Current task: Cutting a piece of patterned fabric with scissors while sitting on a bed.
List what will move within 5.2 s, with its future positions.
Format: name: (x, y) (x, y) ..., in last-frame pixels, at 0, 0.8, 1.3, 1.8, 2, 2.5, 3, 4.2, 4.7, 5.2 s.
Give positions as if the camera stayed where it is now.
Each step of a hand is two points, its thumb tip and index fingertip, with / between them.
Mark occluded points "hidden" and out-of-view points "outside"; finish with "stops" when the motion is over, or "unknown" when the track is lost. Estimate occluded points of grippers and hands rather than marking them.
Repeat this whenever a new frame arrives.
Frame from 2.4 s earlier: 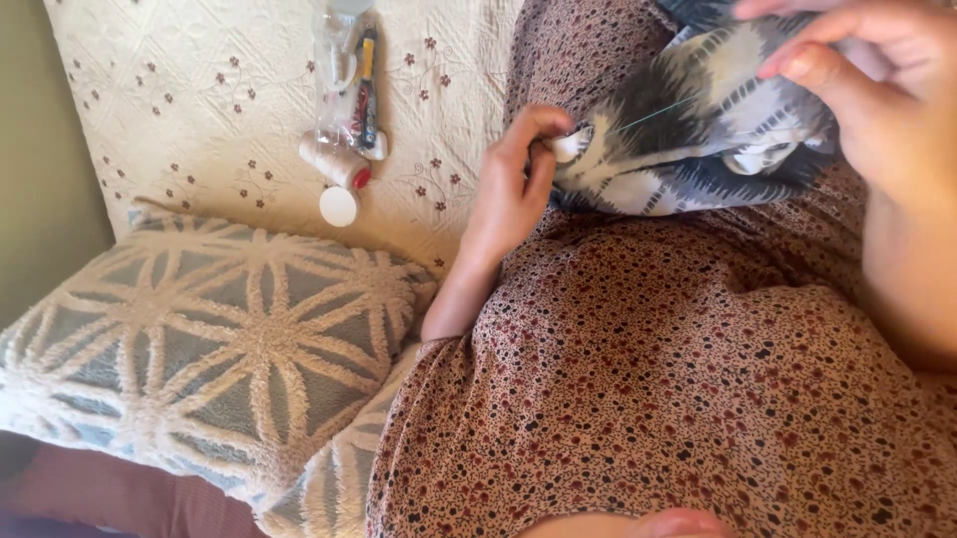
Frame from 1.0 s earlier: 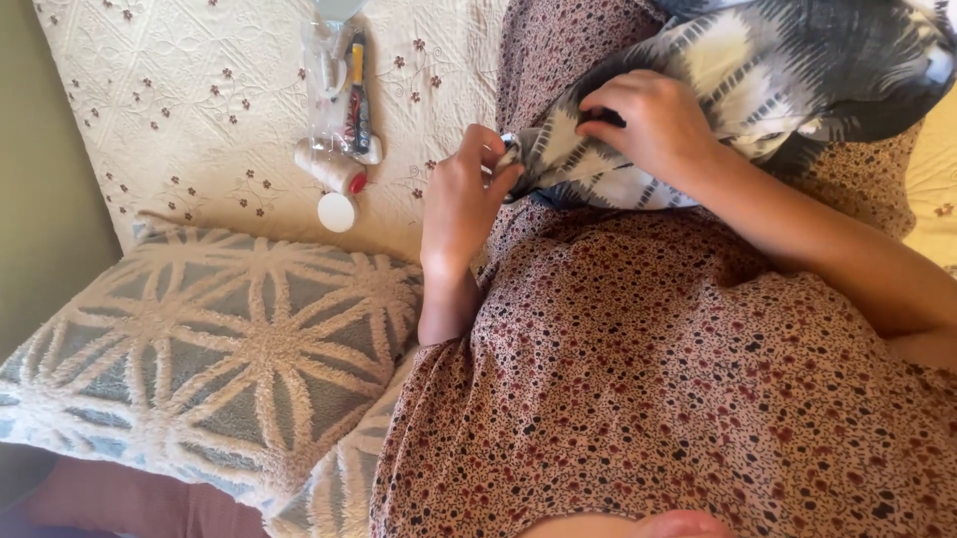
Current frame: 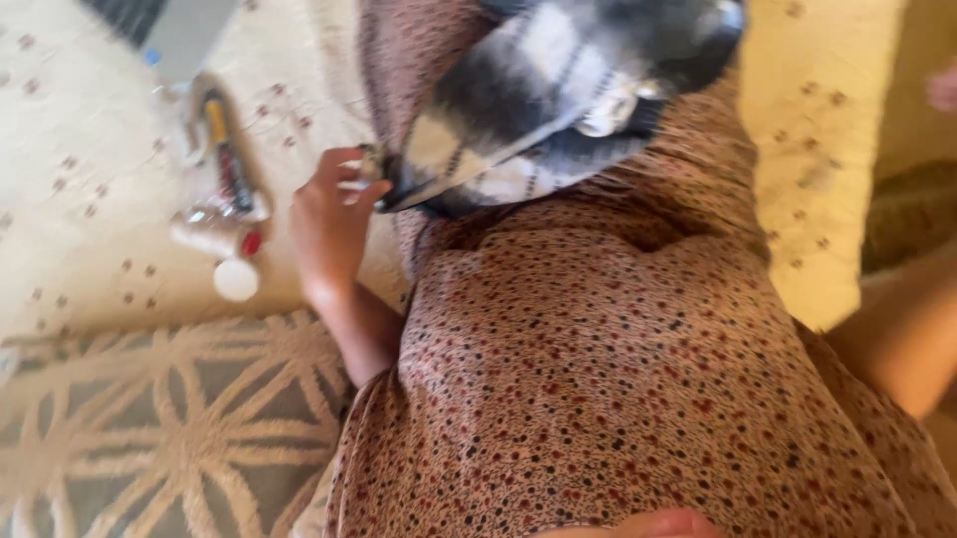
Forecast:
black and white patterned fabric: (546, 105) (512, 102) (516, 108) (538, 99) (532, 100) (550, 106) (533, 105) (502, 148) (509, 109) (502, 90)
left hand: (386, 185)/(362, 160) (367, 183)/(353, 154) (363, 183)/(346, 155) (366, 170)/(332, 136) (359, 173)/(322, 140) (492, 154)/(480, 125) (334, 154)/(348, 147) unknown
right hand: (933, 81)/(929, 77) (833, 173)/(826, 169) (806, 167)/(842, 203) (833, 161)/(845, 172) (835, 167)/(837, 152) (681, 34)/outside outside (619, 128)/(582, 76) (541, 192)/(512, 173) outside

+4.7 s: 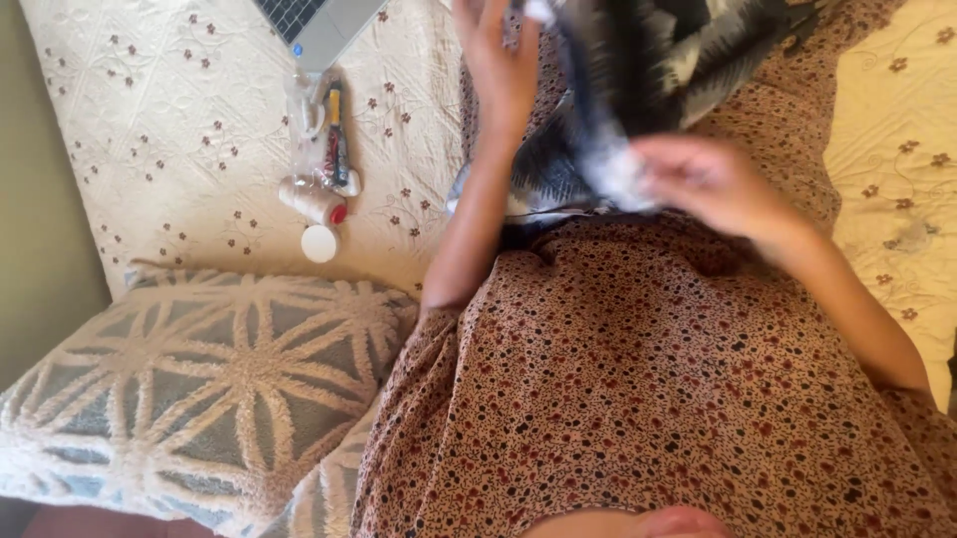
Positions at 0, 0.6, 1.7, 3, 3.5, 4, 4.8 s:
black and white patterned fabric: (636, 97) (621, 92) (777, 14) outside outside outside outside
black-handled scissors: hidden hidden hidden (789, 144) (801, 141) (950, 147) (930, 95)
right hand: (648, 176)/(623, 157) (776, 24)/(842, 17) outside (736, 189)/(738, 182) (744, 183)/(741, 172) (849, 188)/(841, 185) (826, 130)/(829, 112)

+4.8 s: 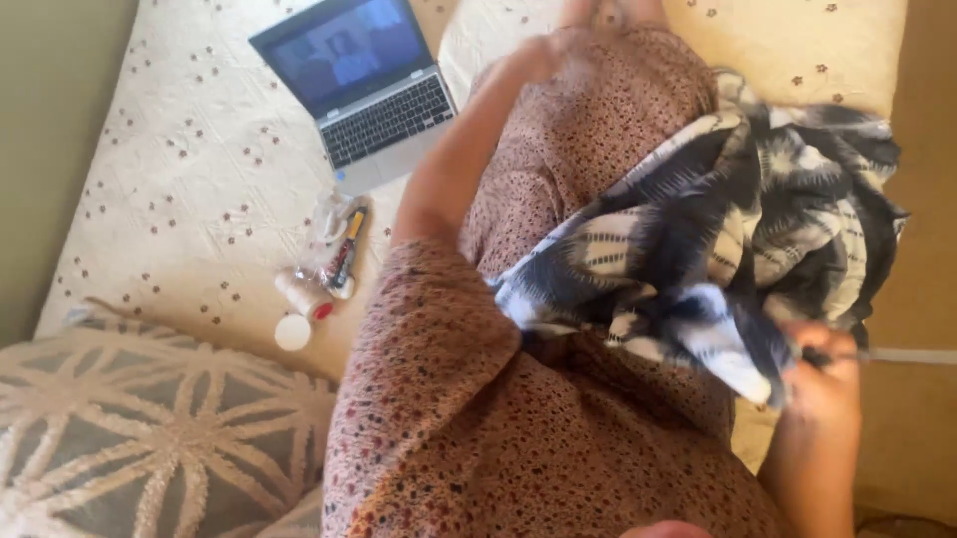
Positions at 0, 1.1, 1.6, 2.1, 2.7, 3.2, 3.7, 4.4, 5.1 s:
black and white patterned fabric: (718, 239) (689, 329) (736, 218) (590, 246) (621, 291) (616, 269) (594, 286) (621, 323) (647, 332)
black-handled scissors: (852, 356) (745, 305) outside outside (795, 342) (756, 367) (740, 471) (755, 443) (627, 394)
left hand: (556, 52)/(555, 56) (576, 294)/(603, 287) (570, 61)/(563, 5) (355, 93)/(329, 118) (594, 397)/(604, 421) (580, 295)/(598, 290) (554, 302)/(586, 287) (567, 371)/(586, 369) (628, 409)/(597, 426)
right hand: (777, 361)/(778, 346) (706, 347)/(718, 286) outside outside (721, 337)/(718, 323) (728, 338)/(717, 344) (680, 409)/(676, 437) (720, 442)/(709, 455) (632, 432)/(632, 387)

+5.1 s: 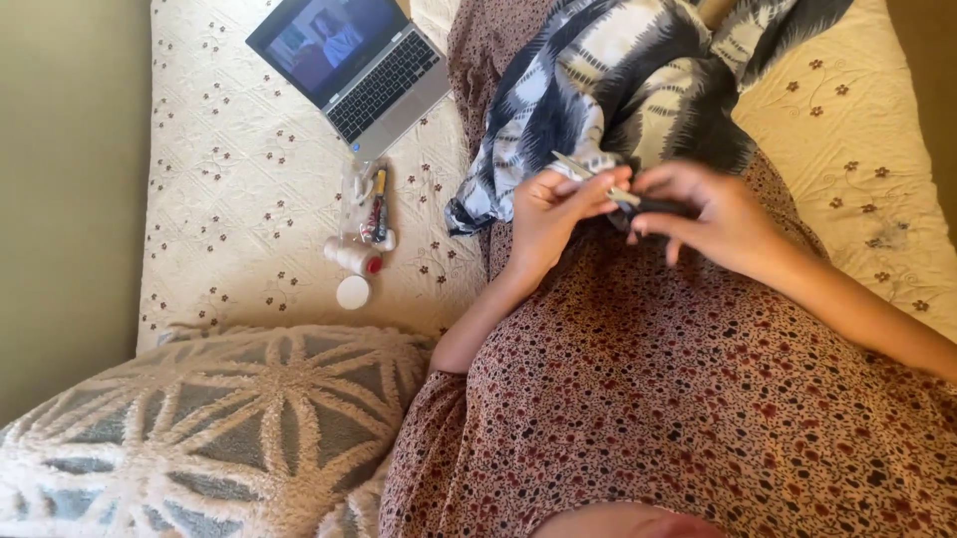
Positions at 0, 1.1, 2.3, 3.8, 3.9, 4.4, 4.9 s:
black and white patterned fabric: (613, 97) (586, 127) (556, 169) stops
black-handled scissors: (628, 197) (799, 138) (708, 275) (657, 275) (658, 275) (658, 282) (657, 272)
left hand: (618, 176)/(598, 206) (609, 226)/(624, 226) (575, 231)/(608, 225) (580, 228)/(590, 210) (579, 228)/(589, 210) (566, 219)/(572, 195) (583, 229)/(588, 207)
right hand: (641, 226)/(632, 192) (725, 213)/(706, 187) (713, 338)/(695, 327) (670, 329)/(666, 328) (671, 326)/(669, 328) (666, 336)/(680, 335) (665, 326)/(669, 330)

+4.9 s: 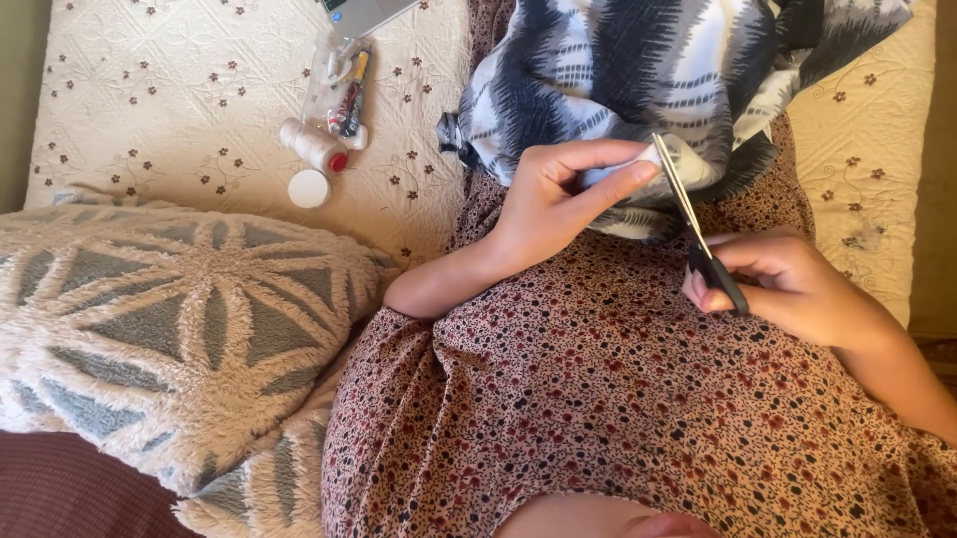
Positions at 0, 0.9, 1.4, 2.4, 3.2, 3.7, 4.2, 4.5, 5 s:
black and white patterned fabric: (636, 97) (635, 99) (639, 99) (624, 102) (644, 64) (621, 47) (619, 39) (621, 34) (626, 78)
black-handled scissors: (703, 247) (702, 252) (710, 256) (832, 179) (711, 23) (672, 21) (667, 12) (670, 18) (742, 82)
left hand: (641, 178)/(656, 152) (636, 174)/(649, 149) (625, 161)/(639, 134) (668, 203)/(687, 186) unknown
right hand: (698, 308)/(698, 312) (696, 313)/(702, 316) (701, 323)/(706, 320) (743, 222)/(759, 205) (680, 77)/(683, 73) (651, 78)/(646, 80) (645, 71)/(640, 71) (646, 82)/(648, 79) (680, 176)/(677, 148)

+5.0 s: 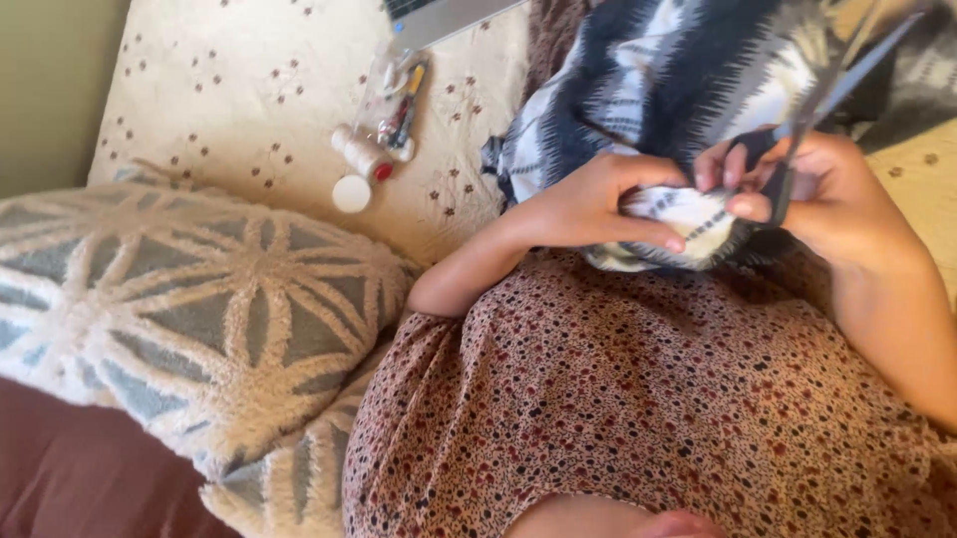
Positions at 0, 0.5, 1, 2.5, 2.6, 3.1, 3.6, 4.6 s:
black and white patterned fabric: (688, 120) (712, 129) (671, 144) (683, 164) (686, 164) (690, 165) (694, 164) (698, 162)
black-handled scissors: (797, 138) (899, 216) (725, 312) (711, 306) (709, 305) (728, 306) (720, 318) (718, 317)
left hand: (677, 244)/(690, 214) (670, 232)/(698, 218) (650, 232)/(687, 220) (657, 236)/(679, 250) (656, 235)/(687, 234) (667, 243)/(696, 244) (653, 230)/(679, 231) (654, 231)/(681, 218)
right hand: (726, 215)/(727, 190) (793, 272)/(794, 256) (714, 385)/(710, 372) (707, 364)/(701, 361) (705, 361)/(698, 357) (715, 366)/(717, 368) (718, 381)/(723, 383) (714, 377)/(719, 382)

